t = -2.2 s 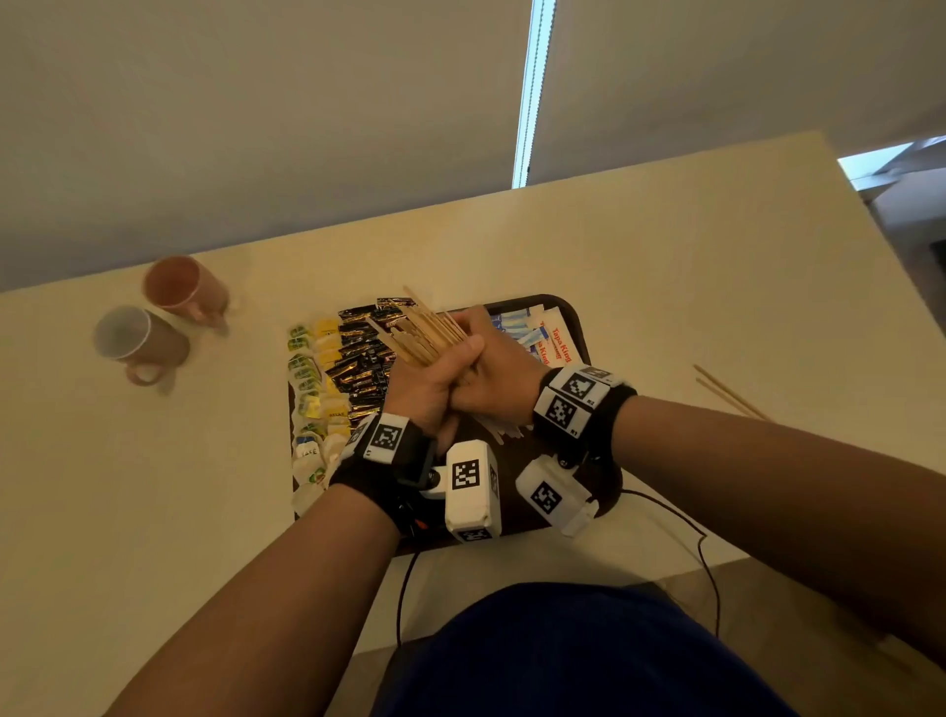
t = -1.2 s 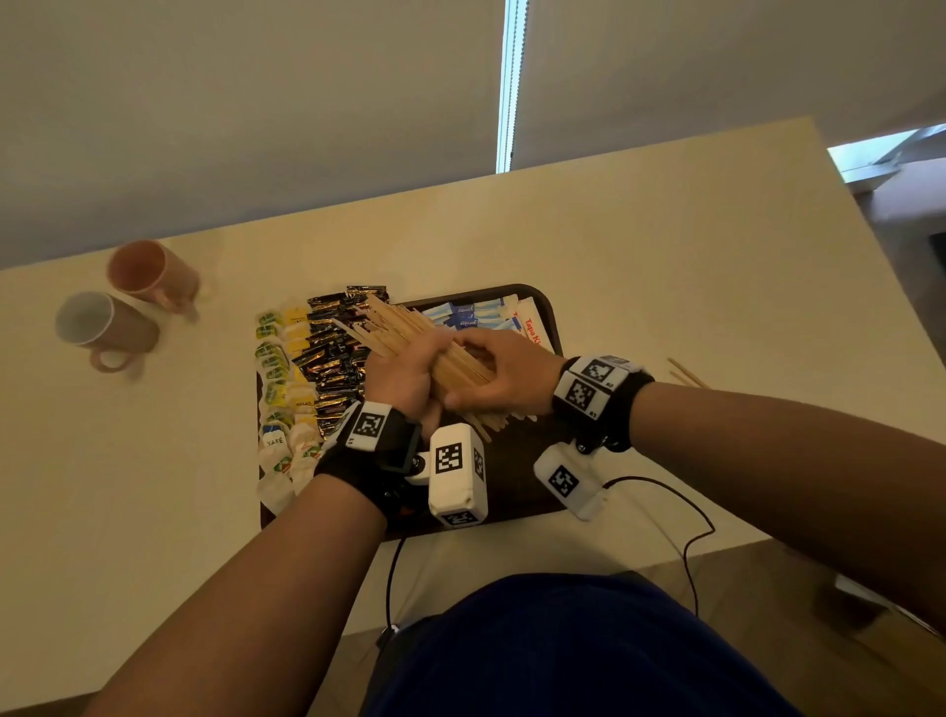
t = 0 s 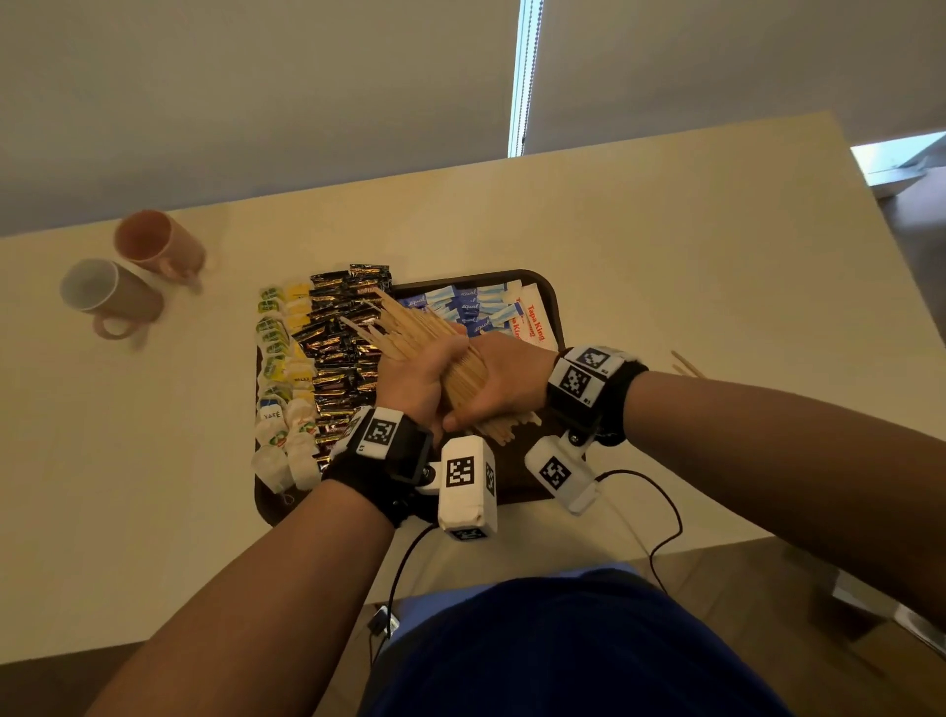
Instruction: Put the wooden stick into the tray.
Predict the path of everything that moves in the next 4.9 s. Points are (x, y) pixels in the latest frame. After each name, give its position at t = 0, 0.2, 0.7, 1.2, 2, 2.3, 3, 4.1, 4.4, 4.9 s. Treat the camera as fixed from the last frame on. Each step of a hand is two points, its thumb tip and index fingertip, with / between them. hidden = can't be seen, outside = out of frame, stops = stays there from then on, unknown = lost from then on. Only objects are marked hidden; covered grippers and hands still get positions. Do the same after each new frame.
bundle of wooden stir sticks: (448, 368) (448, 368) (480, 376) (489, 415) (494, 440) stops
few loose wooden stir sticks: hidden hidden hidden (493, 353) (493, 353) (493, 353) (482, 347) (470, 337) hidden hidden
left hand: (462, 343)/(460, 329) (465, 346)/(464, 334) (370, 302)/(348, 299) (373, 331)/(380, 327) (480, 398)/(484, 392) (491, 421)/(489, 406) (462, 402)/(472, 398) (431, 377)/(442, 370) (430, 373)/(437, 370) (471, 416)/(473, 411)
right hand: (444, 421)/(443, 376) (444, 416)/(442, 381) (487, 419)/(492, 376) (515, 443)/(511, 408) (511, 439)/(497, 395) (523, 419)/(502, 401) (490, 356)/(509, 341) (479, 347)/(487, 351) (484, 407)/(487, 402) (526, 408)/(514, 394)

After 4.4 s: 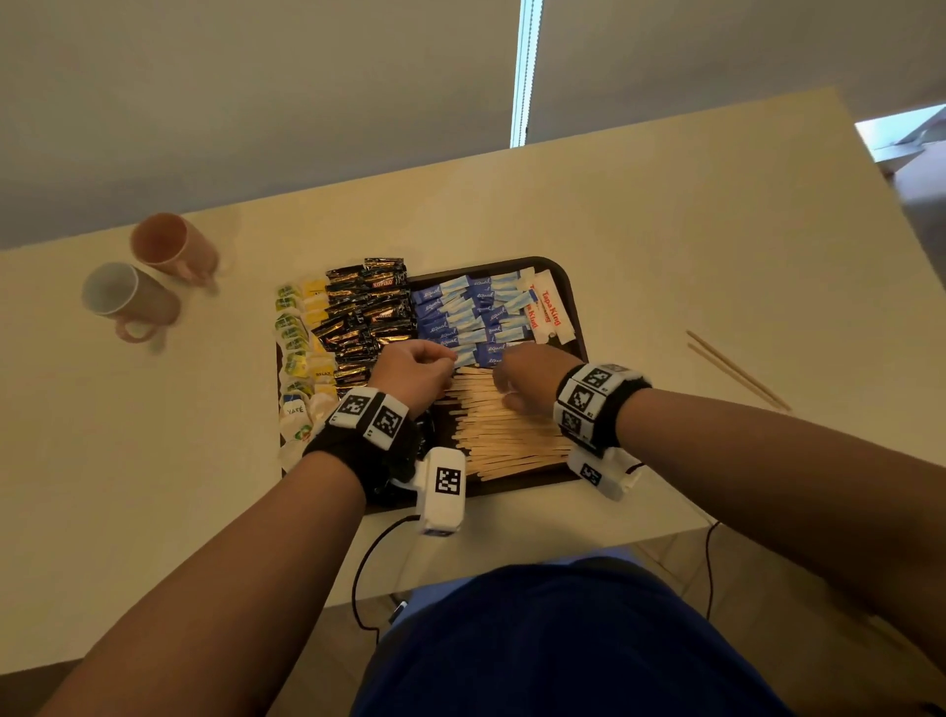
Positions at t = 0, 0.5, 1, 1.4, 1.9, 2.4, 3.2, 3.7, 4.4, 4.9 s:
pair of thin wooden sticks: (736, 370) (736, 370) (736, 370) (736, 370) (736, 370) (736, 370) (736, 370) (752, 347) (715, 340) hidden
left hand: (452, 360)/(460, 356) (494, 401)/(494, 397) (480, 391)/(481, 386) (469, 387)/(477, 384) (458, 379)/(467, 375) (447, 379)/(457, 374) (497, 394)/(505, 395) (523, 387)/(530, 384) (502, 377)/(511, 374) (449, 377)/(459, 372)
right hand: (505, 392)/(508, 388) (546, 392)/(533, 379) (534, 387)/(521, 373) (526, 394)/(525, 382) (508, 428)/(492, 389) (516, 429)/(507, 405) (598, 354)/(602, 352) (723, 372)/(733, 368) (697, 373)/(708, 367) (508, 383)/(501, 373)

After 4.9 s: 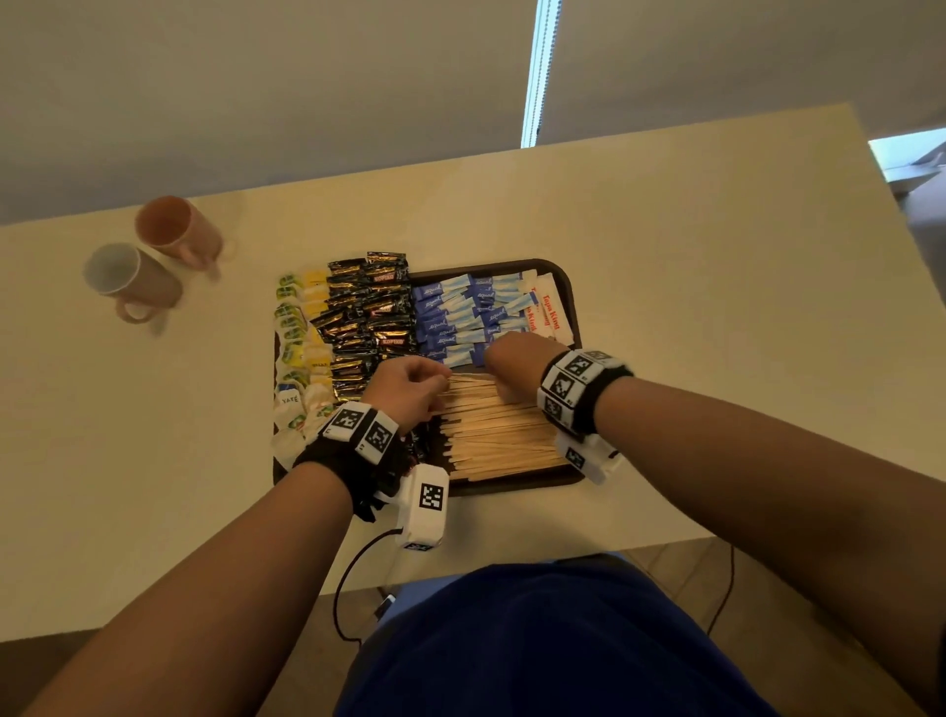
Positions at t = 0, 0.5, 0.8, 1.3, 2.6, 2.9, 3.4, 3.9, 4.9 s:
white mug: (132, 276) (132, 276) (132, 276) (132, 276) (132, 276) (132, 276) (132, 276) (129, 271) (165, 335)
pink mug: (179, 231) (179, 231) (179, 231) (179, 231) (179, 231) (179, 231) (179, 231) (179, 226) (208, 281)
left hand: (444, 375)/(454, 371) (375, 377)/(384, 371) (275, 367)/(278, 360) (276, 390)/(291, 423) (237, 360)/(244, 370) (234, 354)/(240, 370) (120, 324)/(106, 336) (138, 294)/(140, 309) (188, 351)/(202, 360)
right hand: (503, 384)/(497, 374) (517, 362)/(509, 362) (593, 363)/(605, 354) (562, 367)/(576, 378) (531, 330)/(539, 337) (526, 318)/(541, 313) (212, 268)/(232, 268) (181, 257)/(189, 244) (228, 298)/(243, 289)

